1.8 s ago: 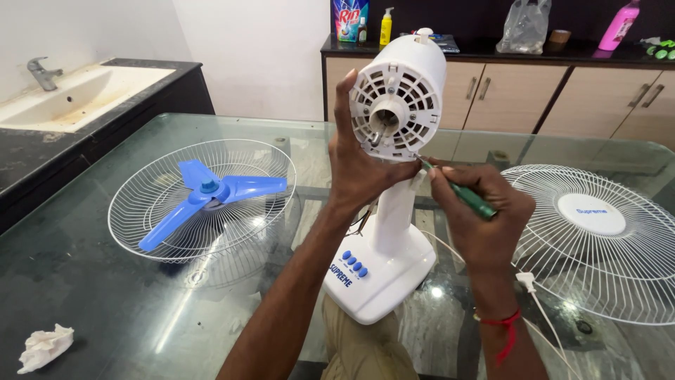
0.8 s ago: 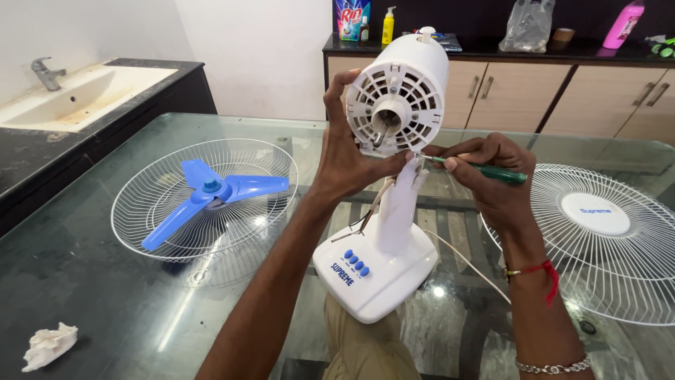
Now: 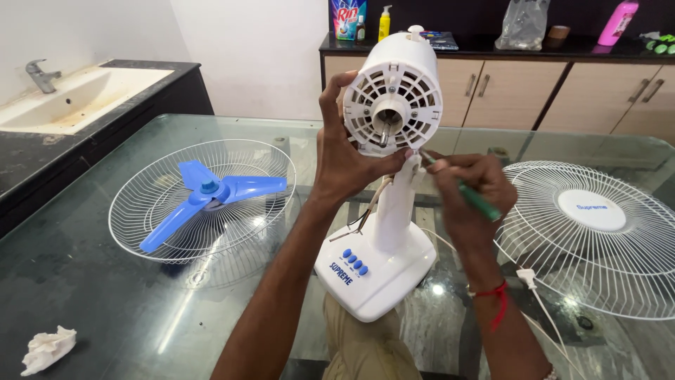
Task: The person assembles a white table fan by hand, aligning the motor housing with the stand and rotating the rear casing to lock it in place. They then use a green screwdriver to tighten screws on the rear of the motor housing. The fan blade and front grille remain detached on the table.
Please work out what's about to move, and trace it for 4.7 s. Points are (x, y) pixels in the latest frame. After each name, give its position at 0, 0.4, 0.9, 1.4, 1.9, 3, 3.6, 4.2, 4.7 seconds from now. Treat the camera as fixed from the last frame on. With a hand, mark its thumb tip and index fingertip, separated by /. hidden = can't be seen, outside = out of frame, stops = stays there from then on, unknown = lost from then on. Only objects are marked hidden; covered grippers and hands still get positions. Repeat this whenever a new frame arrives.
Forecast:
green screwdriver: (462, 190) (469, 106) (446, 99) (447, 105) (444, 117) (440, 122) (446, 120) (433, 144) (435, 143)
left hand: (409, 152)/(348, 74) (409, 152)/(349, 72) (405, 152)/(346, 72) (405, 154)/(347, 76) (405, 154)/(344, 61) (402, 156)/(354, 66) (405, 155)/(362, 67) (404, 151)/(360, 69) (407, 155)/(351, 67)
right hand: (441, 160)/(455, 176) (455, 117)/(459, 85) (411, 128)/(443, 84) (401, 130)/(447, 86) (401, 141)/(440, 94) (396, 166)/(431, 111) (402, 162)/(432, 105) (408, 155)/(429, 119) (417, 156)/(430, 116)

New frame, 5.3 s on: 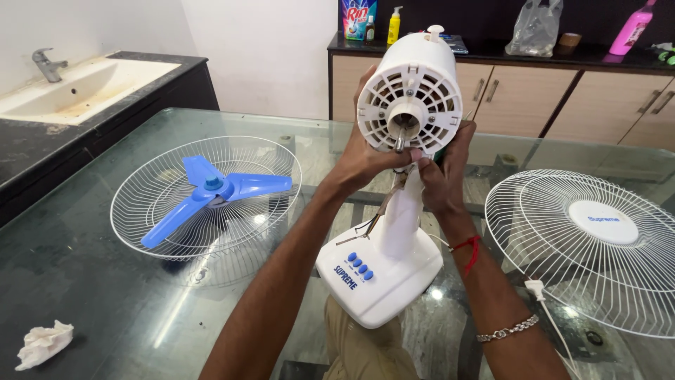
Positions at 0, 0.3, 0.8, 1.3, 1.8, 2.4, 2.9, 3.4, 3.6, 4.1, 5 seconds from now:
green screwdriver: (445, 150) (452, 144) (446, 153) (466, 143) (479, 144) (474, 150) (478, 191) (425, 215) (412, 213) (311, 233) (233, 295)
left hand: (416, 157)/(370, 67) (420, 153)/(376, 69) (421, 157)/(370, 71) (414, 158)/(364, 70) (411, 160)/(360, 73) (408, 158)/(360, 76) (388, 170)/(340, 119) (389, 239)/(386, 206) (387, 239)/(384, 207) (295, 246)/(294, 228) (228, 313)/(221, 309)
right hand: (421, 157)/(442, 123) (421, 154)/(443, 118) (428, 162)/(440, 113) (429, 154)/(441, 149) (432, 153)/(441, 140) (426, 152)/(435, 139) (445, 185)/(451, 161) (409, 220)/(416, 205) (399, 212)/(405, 204) (403, 222)/(403, 207) (425, 210)/(441, 198)

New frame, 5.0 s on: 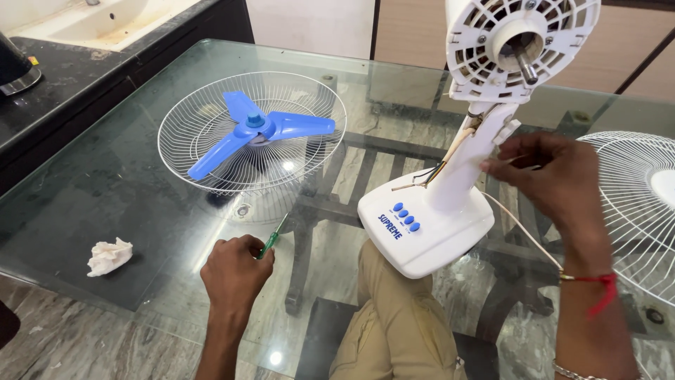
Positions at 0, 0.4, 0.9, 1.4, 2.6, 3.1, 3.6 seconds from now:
white table fan body: (475, 134) (474, 137) (477, 115) (480, 105) stops
blue three-blade fan propeller: (254, 126) (254, 126) (254, 126) (254, 126) (265, 154) (272, 151) (250, 136)
white wire fan grille with open hub: (254, 134) (254, 134) (254, 134) (254, 138) (266, 164) stops
left hand: (269, 252)/(261, 248) (263, 226)/(241, 212) (234, 183)/(191, 170) (199, 184)/(190, 185) (204, 222)/(184, 216) (225, 202)/(202, 177) (182, 191)/(142, 175)
right hand: (487, 163)/(505, 152) (444, 172)/(485, 139) (446, 149)/(485, 120) (451, 139)/(486, 110) (311, 178)/(308, 131) (311, 176)/(309, 141) (296, 173)/(295, 137)

